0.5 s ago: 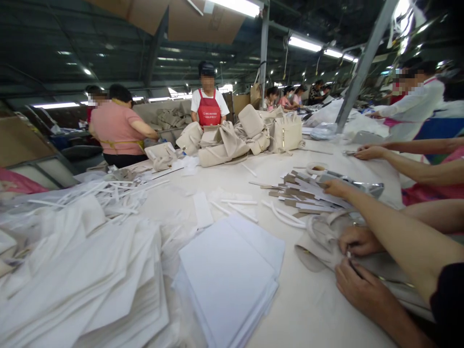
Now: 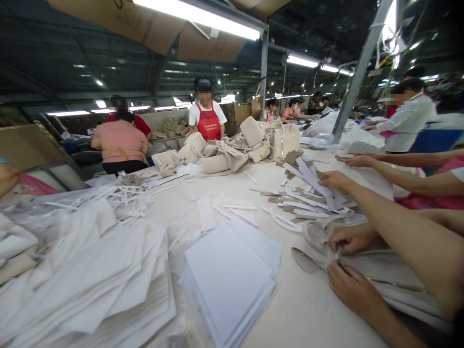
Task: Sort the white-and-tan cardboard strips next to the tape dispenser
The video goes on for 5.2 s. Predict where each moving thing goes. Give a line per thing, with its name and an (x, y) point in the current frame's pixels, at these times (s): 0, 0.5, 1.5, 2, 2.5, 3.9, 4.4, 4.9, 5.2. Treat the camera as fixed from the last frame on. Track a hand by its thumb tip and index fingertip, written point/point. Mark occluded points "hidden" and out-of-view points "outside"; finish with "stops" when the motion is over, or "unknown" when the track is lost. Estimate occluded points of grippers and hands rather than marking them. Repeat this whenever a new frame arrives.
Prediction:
bunch of white-and-tan cardboard strips: (312, 181) (264, 241) hidden hidden hidden hidden hidden hidden hidden
right hand: (325, 224)/(327, 220) (286, 281)/(277, 255) unknown

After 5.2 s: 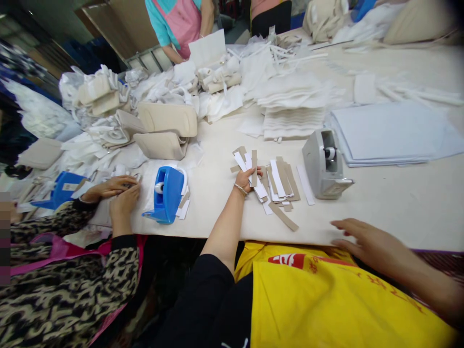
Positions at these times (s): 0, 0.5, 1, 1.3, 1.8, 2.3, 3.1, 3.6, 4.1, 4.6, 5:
bunch of white-and-tan cardboard strips: (251, 174) (254, 171) (272, 156) (292, 161) (284, 170) (282, 167) (282, 169) (277, 171) (283, 172) (295, 172) (295, 172)
white-and-tan cardboard strip: (284, 217) (316, 213) hidden hidden hidden hidden hidden hidden hidden hidden hidden
aligned stack of cardboard strips: hidden hidden hidden hidden hidden hidden (260, 181) (255, 182) (258, 177) (251, 177) (262, 184)
left hand: (256, 169)/(258, 168) (257, 168)/(259, 168) (277, 160)/(277, 161) (297, 167)/(293, 166) (276, 172)/(270, 166) (271, 172)/(271, 166) (268, 167)/(266, 169) (259, 168)/(258, 173) (272, 171)/(265, 168) (264, 161)/(263, 166) (280, 178)/(275, 181)
right hand: (338, 243)/(334, 229) (322, 215)/(321, 222) (352, 230)/(346, 220) (281, 160)/(283, 160) (287, 163)/(287, 163) (280, 165)/(285, 163) (281, 162)/(283, 159) (284, 160)/(289, 148) (271, 163)/(270, 164) (290, 148)/(289, 144) (287, 163)/(291, 163)

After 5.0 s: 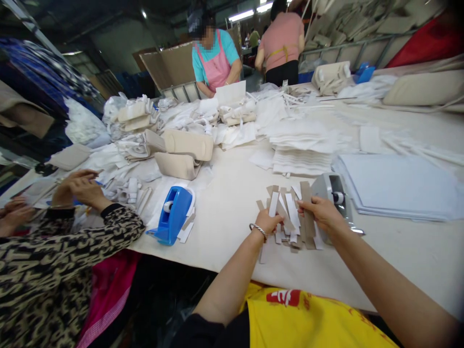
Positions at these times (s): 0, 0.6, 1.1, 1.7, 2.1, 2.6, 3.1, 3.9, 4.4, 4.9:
aligned stack of cardboard strips: (270, 218) (280, 212) (274, 218) (292, 221) (274, 204) (278, 222) (285, 225) (273, 223) (267, 209) (287, 213)
left hand: (288, 216)/(283, 218) (296, 225)/(290, 224) (294, 222)/(291, 219) (300, 222)/(303, 220) (281, 213)/(277, 209) (299, 223)/(298, 219) (300, 222)/(304, 226) (296, 225)/(291, 225) (282, 215)/(279, 219) (302, 227)/(300, 233)
right hand: (296, 202)/(300, 202) (291, 205)/(293, 210) (292, 208)/(293, 216) (302, 208)/(301, 218) (299, 210)/(295, 205) (295, 208)/(296, 217) (298, 206)/(289, 210) (293, 212)/(288, 212) (310, 205)/(306, 200) (295, 207)/(293, 212)

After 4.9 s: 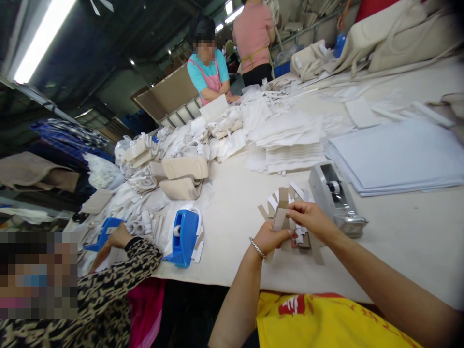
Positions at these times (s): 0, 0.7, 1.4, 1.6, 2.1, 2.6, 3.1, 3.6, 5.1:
aligned stack of cardboard strips: (280, 218) (273, 229) (263, 221) (276, 222) (268, 227) (268, 225) (279, 231) (283, 236) (289, 229)
left hand: (295, 231)/(297, 235) (289, 226)/(293, 231) (278, 220)/(281, 225) (290, 228)/(291, 234) (285, 225)/(290, 228) (284, 216)/(282, 222) (296, 228)/(300, 235) (300, 229)/(303, 240) (293, 230)/(302, 236)
right hand: (285, 211)/(286, 216) (285, 216)/(284, 217) (293, 202)/(296, 196) (291, 199)/(288, 199) (300, 202)/(294, 195) (297, 192)/(299, 185) (290, 201)/(283, 185) (285, 214)/(279, 195) (303, 195)/(303, 194)

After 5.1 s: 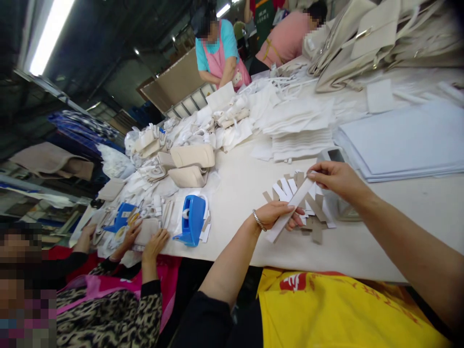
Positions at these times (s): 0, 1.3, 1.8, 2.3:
aligned stack of cardboard strips: (291, 207) (269, 200) (279, 200) (277, 214)
left hand: (295, 206)/(304, 214) (264, 214)/(266, 219) (267, 217)/(269, 225) (257, 221)/(260, 227)
right hand: (307, 175)/(307, 175) (299, 221)/(296, 216) (305, 188)/(302, 173) (299, 212)/(309, 218)

